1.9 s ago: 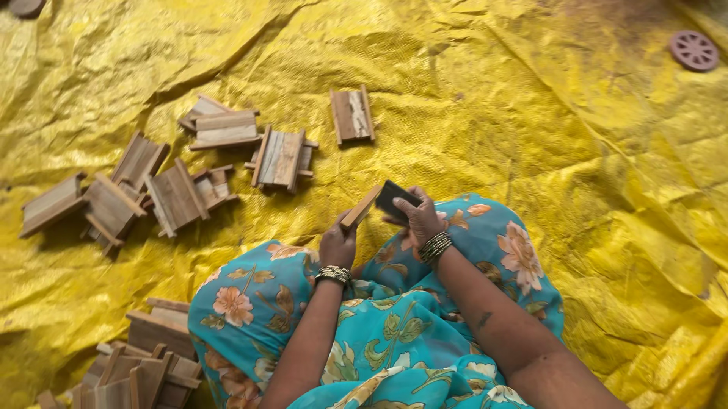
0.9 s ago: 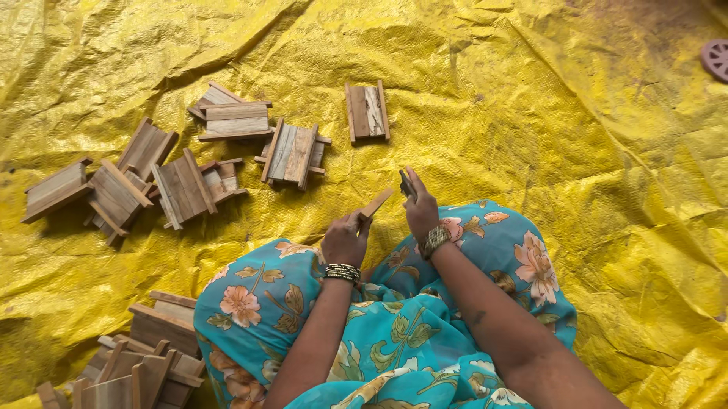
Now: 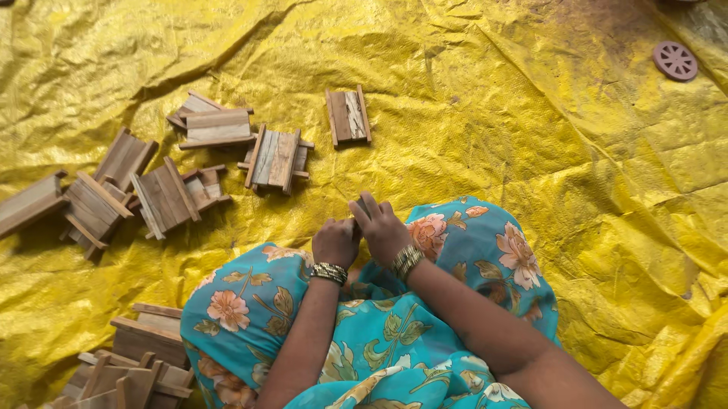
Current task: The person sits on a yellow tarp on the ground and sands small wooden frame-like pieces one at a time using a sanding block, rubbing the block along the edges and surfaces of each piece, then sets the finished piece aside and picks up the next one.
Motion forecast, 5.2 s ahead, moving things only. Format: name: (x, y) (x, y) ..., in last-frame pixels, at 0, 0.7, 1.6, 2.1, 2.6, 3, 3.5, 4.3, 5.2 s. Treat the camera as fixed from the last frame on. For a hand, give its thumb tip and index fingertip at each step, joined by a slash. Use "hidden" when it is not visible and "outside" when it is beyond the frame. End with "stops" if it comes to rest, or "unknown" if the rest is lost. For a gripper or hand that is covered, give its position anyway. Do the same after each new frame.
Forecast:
small wooden frame piece: (356, 225) (376, 238) (370, 217) (367, 214) (372, 214) (371, 216) (349, 216) (356, 221) (349, 225)
black sanding block: (361, 207) (382, 216) (378, 196) (372, 193) (377, 195) (396, 211) (353, 208) (352, 203) (346, 209)
left hand: (359, 229)/(353, 232) (376, 246)/(375, 248) (367, 219)/(365, 221) (365, 220)/(362, 222) (371, 221)/(366, 224) (364, 230)/(350, 195) (361, 219)/(351, 204) (363, 217)/(357, 215) (359, 220)/(356, 213)
right hand: (366, 228)/(353, 201) (379, 239)/(370, 221) (384, 217)/(367, 191) (375, 218)/(356, 190) (379, 236)/(369, 203) (394, 220)/(378, 207) (371, 220)/(350, 194) (358, 216)/(348, 193) (356, 223)/(337, 199)

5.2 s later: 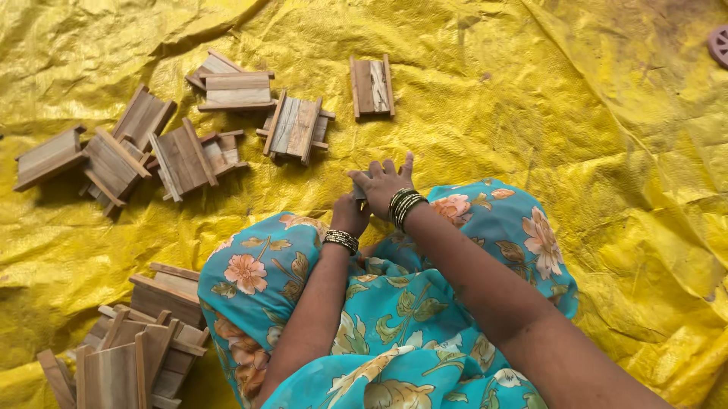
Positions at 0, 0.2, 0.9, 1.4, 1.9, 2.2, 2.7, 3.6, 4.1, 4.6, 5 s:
small wooden frame piece: (363, 204) (368, 204) (386, 189) (362, 178) (387, 186) (389, 190) (387, 195) (386, 194) (376, 203) (381, 191) (376, 198)
black sanding block: (361, 187) (375, 186) (448, 158) (426, 166) (422, 186) (436, 174) (398, 171) (378, 201) (374, 193) (371, 198) (372, 191)
left hand: (373, 200)/(370, 192) (372, 195)/(370, 192) (379, 197)/(371, 191) (337, 175)/(337, 167) (374, 227)/(388, 190) (381, 203)/(377, 192) (380, 208)/(373, 195) (377, 205)/(373, 199) (382, 208)/(377, 207) (379, 204)/(375, 197) (376, 207)/(371, 190)
right hand: (370, 202)/(353, 177) (375, 205)/(360, 178) (441, 176)/(433, 138) (416, 165)/(412, 159) (410, 183)/(406, 179) (438, 167)/(425, 160) (407, 185)/(389, 155) (386, 202)/(370, 174) (383, 202)/(370, 180) (386, 206)/(365, 177) (380, 197)/(365, 173)

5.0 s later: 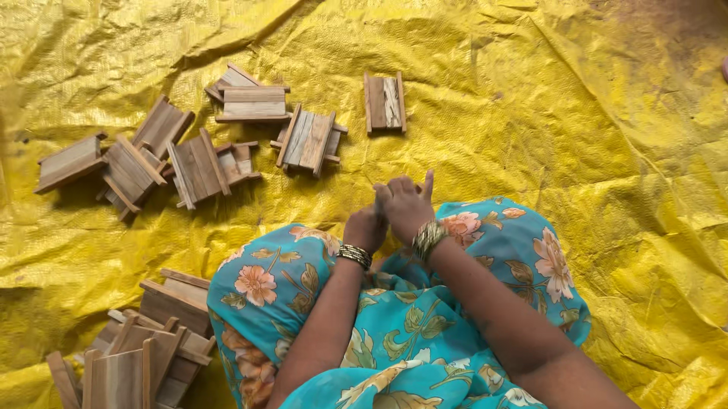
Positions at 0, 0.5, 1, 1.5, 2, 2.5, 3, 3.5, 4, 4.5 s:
small wooden frame piece: (384, 209) (391, 206) (371, 212) (371, 219) (374, 217) (369, 214) (381, 212) (376, 212) stops
black sanding block: (381, 202) (444, 167) (384, 207) (376, 212) (379, 210) (377, 206) (388, 197) (392, 204) (395, 190) (378, 202)
left hand: (384, 217)/(379, 200) (384, 211)/(373, 202) (373, 219)/(361, 214) (373, 220)/(366, 220) (372, 214)/(365, 214) (370, 211)/(364, 207) (376, 214)/(366, 208) (378, 217)/(370, 210) (371, 218)/(363, 211) (372, 219)/(365, 217)
right hand: (389, 208)/(375, 184) (443, 183)/(438, 153) (391, 213)/(376, 196) (383, 212)/(370, 204) (384, 216)/(372, 206) (388, 209)/(371, 208) (396, 200)/(384, 196) (399, 208)/(387, 201) (394, 206)/(386, 205) (379, 204)/(380, 209)

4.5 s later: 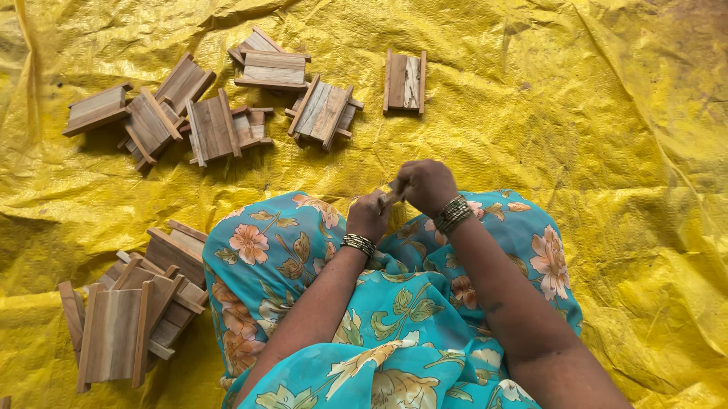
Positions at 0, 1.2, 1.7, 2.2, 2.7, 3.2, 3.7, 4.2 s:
small wooden frame piece: (394, 197) (396, 188) (388, 198) (391, 196) (398, 197) (405, 198) (406, 197) (411, 195)
black sanding block: (398, 185) (430, 179) (417, 183) (411, 185) (421, 187) (428, 185) stops
left hand: (390, 203)/(384, 199) (391, 203)/(385, 194) (394, 214)/(392, 190) (390, 220)/(383, 201) (396, 205)/(398, 200) (403, 205)/(402, 202) stops
right hand: (399, 188)/(399, 193) (425, 172)/(427, 164) (402, 175)/(404, 176) (399, 174)/(402, 176) (410, 177)/(413, 178) (415, 177)/(420, 177) (419, 176)/(421, 178) (422, 177)/(426, 178)

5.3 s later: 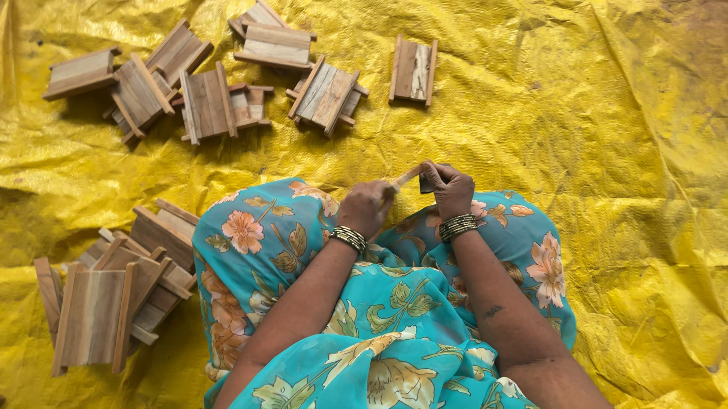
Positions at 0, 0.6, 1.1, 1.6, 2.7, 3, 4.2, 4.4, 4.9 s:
small wooden frame piece: (404, 182) (393, 169) (398, 175) (398, 175) (393, 176) (391, 174) (400, 177) (398, 179) (403, 173)
black sanding block: (429, 182) (446, 161) (423, 157) (406, 172) (404, 171) (415, 167) (398, 172) (408, 169) (401, 170)
left hand: (394, 197)/(391, 190) (383, 183)/(374, 168) (391, 187)/(386, 176) (393, 190)/(383, 176) (387, 188)/(380, 179) (386, 188)/(376, 181) (389, 189)/(382, 182) (389, 191)/(382, 182) (391, 186)/(383, 174)
right hand: (425, 166)/(427, 164) (445, 166)/(455, 147) (422, 174)/(444, 135) (404, 182)/(406, 164) (412, 186)/(405, 164) (420, 179)/(417, 155) (405, 181)/(416, 177) stops

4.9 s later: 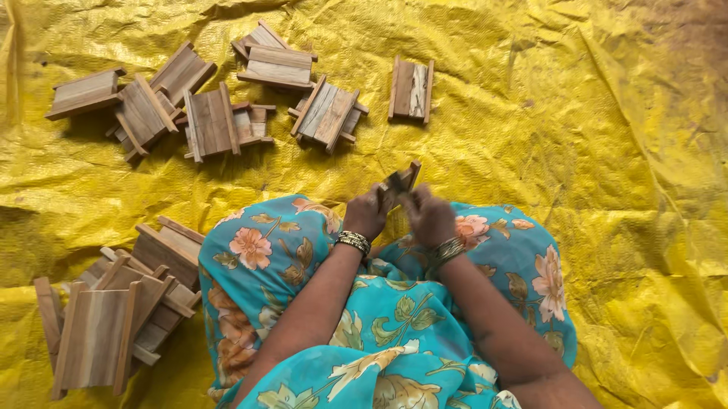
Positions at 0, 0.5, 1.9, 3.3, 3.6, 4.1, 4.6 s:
small wooden frame piece: (399, 186) (399, 192) (399, 200) (397, 192) (372, 171) (378, 186) (386, 186)
black sanding block: (398, 184) (416, 175) (409, 184) (449, 174) (464, 165) (413, 174) (419, 178)
left hand: (388, 199)/(380, 188) (391, 203)/(385, 193) (389, 212)/(384, 185) (386, 205)/(381, 193) (352, 170)/(353, 167) (357, 175)/(360, 173) (378, 226)/(382, 189)
right hand: (404, 193)/(416, 194) (411, 190)/(421, 193) (406, 194)/(419, 187) (442, 179)/(446, 183) (457, 172)/(464, 154) (413, 188)/(407, 172) (411, 182)/(410, 167)

